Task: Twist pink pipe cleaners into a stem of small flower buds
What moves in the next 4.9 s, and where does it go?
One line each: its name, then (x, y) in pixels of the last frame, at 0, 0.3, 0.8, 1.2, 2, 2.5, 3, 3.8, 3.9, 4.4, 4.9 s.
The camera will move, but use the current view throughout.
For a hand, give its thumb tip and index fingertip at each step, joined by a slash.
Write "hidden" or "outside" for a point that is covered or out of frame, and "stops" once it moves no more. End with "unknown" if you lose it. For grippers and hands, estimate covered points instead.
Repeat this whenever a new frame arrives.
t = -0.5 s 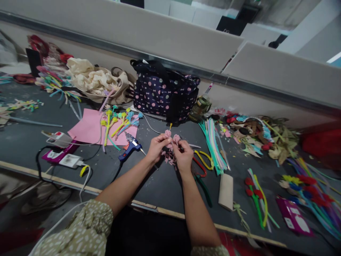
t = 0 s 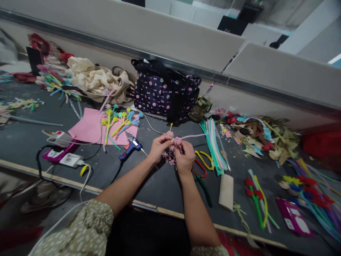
pink pipe cleaner stem with flower buds: (174, 140) (173, 141) (173, 141) (174, 142) (184, 140) (188, 137) (187, 135) (186, 136) (186, 136) (188, 136) (177, 139)
left hand: (174, 141)/(173, 141) (174, 140)/(172, 141) (175, 141)/(173, 141) (176, 142)/(174, 142) (177, 142)/(179, 141) (182, 140)/(184, 144) (177, 138)/(180, 141) (177, 141)/(177, 145) (178, 141)/(178, 145) (175, 141)/(175, 143) (174, 144)/(175, 142)
right hand: (178, 145)/(176, 142) (177, 145)/(174, 143) (178, 146)/(175, 143) (176, 145)/(176, 143) (182, 143)/(183, 142) (188, 140)/(188, 141) (187, 138)/(186, 140) (185, 140)/(185, 140) (185, 139)/(185, 140) (187, 138)/(187, 139) (181, 142)/(181, 141)

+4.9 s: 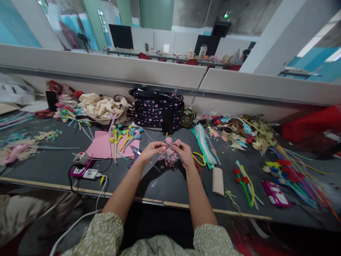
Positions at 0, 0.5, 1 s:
right hand: (172, 146)/(173, 146) (173, 147)/(178, 139) (164, 160)/(160, 155)

